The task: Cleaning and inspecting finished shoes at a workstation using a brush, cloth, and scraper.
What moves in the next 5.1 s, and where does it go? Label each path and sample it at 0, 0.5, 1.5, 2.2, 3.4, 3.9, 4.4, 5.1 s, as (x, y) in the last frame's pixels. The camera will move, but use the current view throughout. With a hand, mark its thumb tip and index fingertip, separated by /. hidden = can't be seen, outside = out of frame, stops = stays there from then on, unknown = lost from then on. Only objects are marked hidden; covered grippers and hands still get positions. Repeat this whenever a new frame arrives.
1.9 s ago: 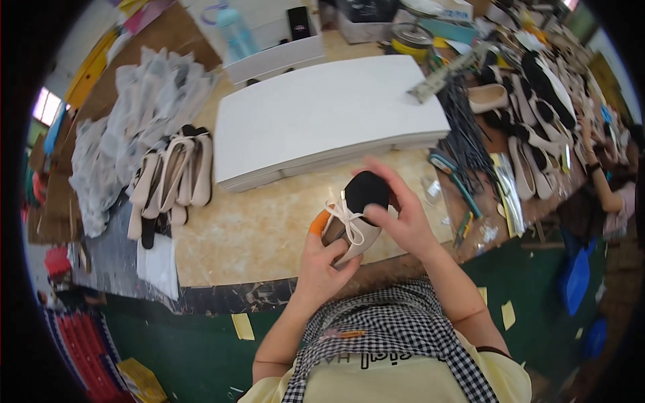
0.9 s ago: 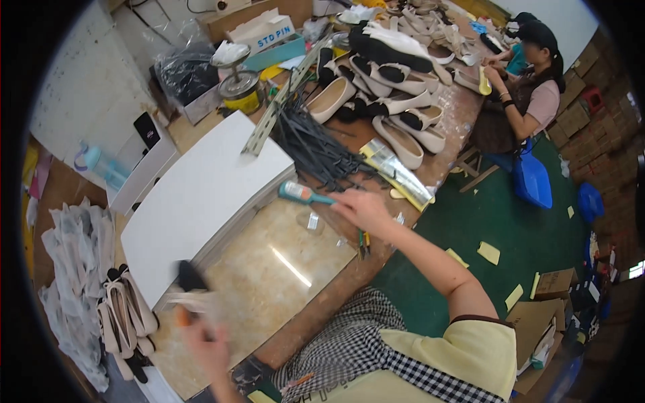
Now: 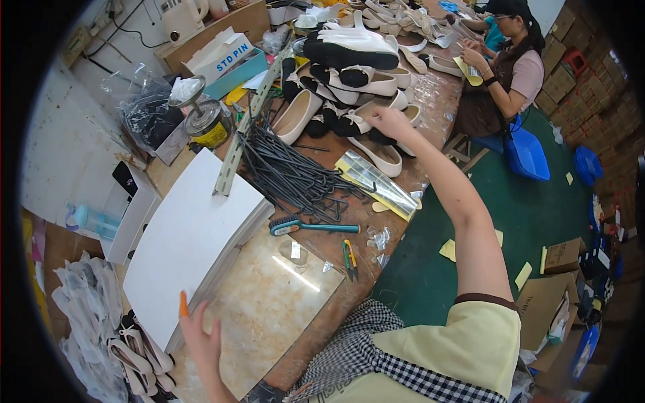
teal shoe brush: (310, 227) (310, 227) (245, 338) (226, 281) (290, 230) (311, 226) stops
cream ballet flat with black toe: (373, 113) (259, 321) (226, 366) (232, 380) (218, 361) stops
cream ballet flat with black toe: (395, 123) (289, 341) (255, 357) (255, 357) (269, 339) (255, 337) (240, 330) (240, 330)
cream ballet flat with black toe: (376, 153) (376, 153) (376, 153) (376, 153) (376, 153) (376, 153) (364, 156) (270, 295)
left hand: (214, 329)/(201, 311) (250, 333)/(238, 313) (224, 340)/(210, 326) (234, 352)/(221, 336) (267, 315)/(244, 293) (250, 322)/(244, 310) (217, 363)/(194, 354) (174, 268)/(155, 253)
right hand: (368, 119)/(375, 115) (296, 315)/(294, 311) (255, 322)/(257, 309) (242, 287)/(249, 276) (307, 233)/(310, 231) (318, 227)/(323, 222) (383, 148)/(376, 150) (308, 325)/(296, 319)

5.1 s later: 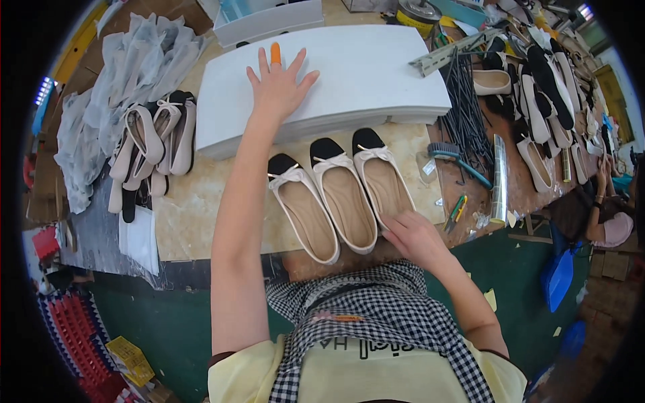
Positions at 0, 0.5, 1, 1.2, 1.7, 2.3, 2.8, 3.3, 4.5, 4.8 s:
teal shoe brush: (459, 161) (459, 161) (459, 161) (459, 161) (459, 161) (471, 150) (467, 156) (456, 152) (456, 160) (456, 160)
cream ballet flat with black toe: (383, 181) (368, 160) (378, 182) (378, 181) (384, 184) (375, 215) (370, 223) (392, 186) stops
white tissue paper sheet: (322, 76) (393, 186) (417, 183) (372, 175) (384, 166) hidden hidden (393, 168) stops
white tissue paper sheet: hidden hidden hidden hidden hidden hidden (351, 80) (351, 80) (351, 211) (329, 178)
left hand: (307, 82)/(301, 54) (405, 270)/(405, 264) (395, 219)/(392, 211) (411, 241)/(400, 240) (400, 223)/(390, 207) (384, 188)/(384, 170) (392, 205)/(382, 166) (361, 108)/(348, 65) (369, 238)/(361, 238) (377, 244)/(369, 244)
right hand: (387, 235)/(385, 220) (410, 197)/(387, 194) (417, 196)/(412, 177) (385, 179)/(377, 164) (387, 163)/(393, 140) (471, 165)/(473, 170) (463, 183)/(477, 192) (460, 174)/(465, 156) (372, 188)/(360, 168) (338, 189)/(334, 161)

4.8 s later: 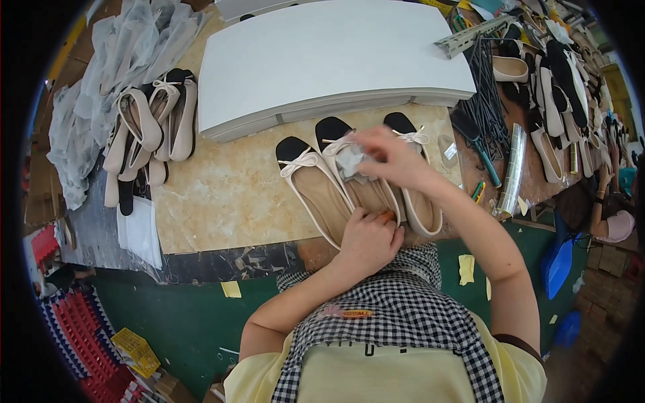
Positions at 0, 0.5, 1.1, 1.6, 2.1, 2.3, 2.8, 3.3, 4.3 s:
cream ballet flat with black toe: (312, 189) (312, 189) (312, 189) (314, 191) (314, 187) (318, 195) (326, 170) (333, 148) (330, 170)
cream ballet flat with black toe: (358, 173) (369, 186) (357, 170) stops
white tissue paper sheet: (350, 160) hidden hidden hidden (359, 146) stops
white tissue paper sheet: (333, 55) (333, 55) (411, 228) (333, 180) (304, 170) (306, 162) (311, 137) (322, 112) (316, 122)
black plastic support stick: hidden hidden hidden hidden hidden hidden (492, 137) (437, 181) (336, 167)
left hand: (399, 231)/(390, 230) (389, 125)/(371, 105) (408, 220)/(412, 210) (342, 222)/(339, 216) (369, 237)/(360, 239) (335, 233)/(321, 215) (295, 182)/(338, 176) (290, 164)/(336, 153) (290, 183)/(352, 182)
right hand: (358, 172)/(354, 141) (371, 157)/(373, 128) (411, 181)/(385, 172) (341, 192)/(328, 169) (302, 166)/(295, 134) (303, 167)/(299, 126) (481, 137)/(485, 139) (445, 187)/(446, 159) (346, 200)/(340, 172)

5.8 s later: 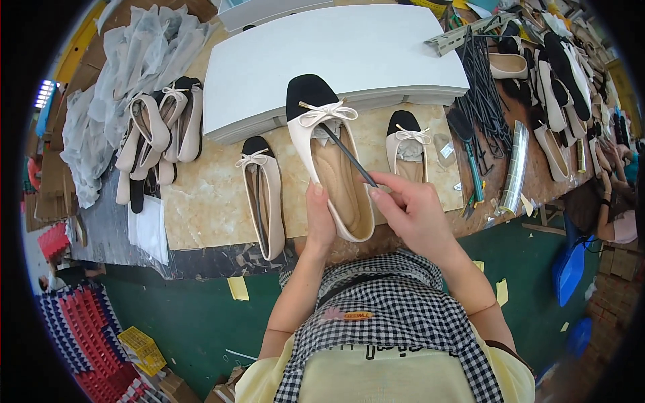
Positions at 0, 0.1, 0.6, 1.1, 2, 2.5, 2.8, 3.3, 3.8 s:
cream ballet flat with black toe: (263, 197) (263, 197) (263, 197) (263, 197) (263, 197) (263, 197) (263, 197) (249, 201) (130, 137)
cream ballet flat with black toe: (330, 158) (330, 162) (336, 171) (318, 187) (318, 187) (318, 187) (318, 187) (297, 174) (141, 129)
cream ballet flat with black toe: (408, 163) (408, 163) (408, 163) (405, 174) (344, 160) (353, 167) (383, 186) (319, 217) (134, 122)
white tissue paper sheet: (409, 151) (409, 151) (409, 151) (407, 151) (341, 134) (348, 135) (388, 165) hidden hidden
white tissue paper sheet: (324, 132) (324, 133) (328, 135) (319, 158) (319, 158) (319, 158) (319, 158) hidden hidden
black plastic support stick: (260, 204) (260, 204) (260, 204) (260, 204) (260, 204) (260, 204) (260, 204) (248, 195) hidden
black plastic support stick: (349, 155) (346, 155) (343, 168) (319, 194) (319, 194) (319, 194) (319, 194) (290, 180) hidden
black plastic support stick: hidden hidden hidden (478, 137) (369, 168) (363, 167) (378, 196) (324, 215) hidden
left hand: (312, 182)/(336, 166) (312, 186)/(338, 167) (316, 186)/(352, 178) (390, 186)/(377, 157) (322, 176)/(355, 168) (339, 192)/(366, 174) (371, 207)/(364, 178) (306, 214)/(295, 199) (129, 118)/(125, 113)
right hand: (375, 197)/(368, 177) (367, 190)/(361, 168) (360, 189)/(357, 167) (475, 144)/(482, 143) (393, 214)/(385, 187) (375, 195)/(375, 174) (412, 203)/(412, 183) (419, 197)/(413, 179) (457, 212)/(457, 196)

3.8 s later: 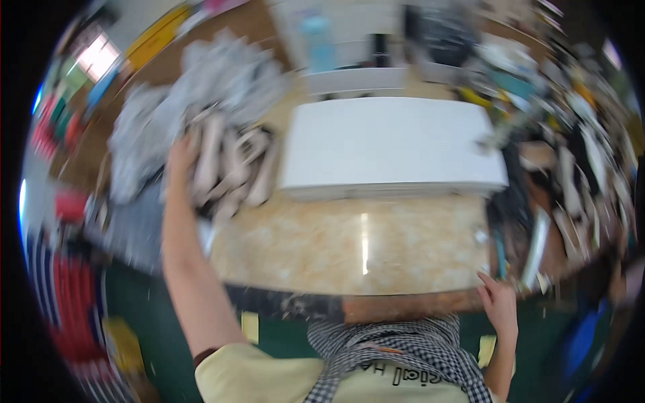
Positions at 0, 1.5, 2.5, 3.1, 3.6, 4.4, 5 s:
teal shoe brush: (498, 242) (498, 242) (498, 231) (485, 260) (475, 286) (502, 212) (488, 225)
cream ballet flat with black toe: hidden (553, 168) (374, 244) (416, 262) (409, 263) (390, 268) (399, 280)
cream ballet flat with black toe: hidden (537, 182) (341, 252) stops
cream ballet flat with black toe: hidden (524, 197) (443, 256) stops
left hand: (201, 144)/(196, 138) (508, 236)/(505, 226) (372, 239)/(368, 216) (423, 271)/(409, 238) (422, 277)/(405, 233) (386, 269)/(387, 246) (400, 276)/(403, 262)
right hand: (483, 289)/(484, 276) (536, 231)/(545, 216) (493, 245)/(500, 237) (493, 236)/(498, 230) (462, 288)/(476, 275) (452, 243)/(436, 224) (476, 223)/(475, 196)

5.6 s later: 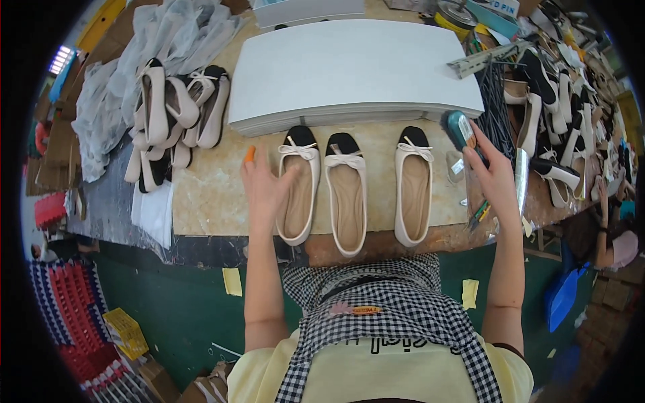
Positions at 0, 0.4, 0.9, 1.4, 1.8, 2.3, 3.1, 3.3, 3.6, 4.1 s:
teal shoe brush: (474, 148) (359, 188) (362, 122) (325, 183) (446, 137) (489, 167) (486, 163) stops
cream ballet flat with black toe: (297, 185) (308, 204) (285, 235) (290, 237) (299, 227) (312, 182) (355, 162) stops
white tissue paper sheet: hidden hidden hidden hidden (358, 70) (358, 70) (347, 72) (369, 78) (412, 255) (409, 190)
left hand: (295, 167)/(270, 142) (301, 178)/(295, 160) (279, 212)/(274, 198) (277, 216)/(275, 200) (290, 201)/(290, 187) (297, 202)/(275, 175) (340, 61)/(334, 38) (381, 95)/(374, 80) (412, 209)/(414, 199) (432, 233)/(420, 232)
right hand: (462, 150)/(467, 122) (371, 191)/(358, 161) (347, 146)/(332, 124) (350, 164)/(327, 132) (422, 142)/(425, 111) (482, 185)/(486, 158) (444, 207)/(448, 183) (453, 206)/(466, 176) (429, 197)/(419, 181) (420, 180)/(418, 164)

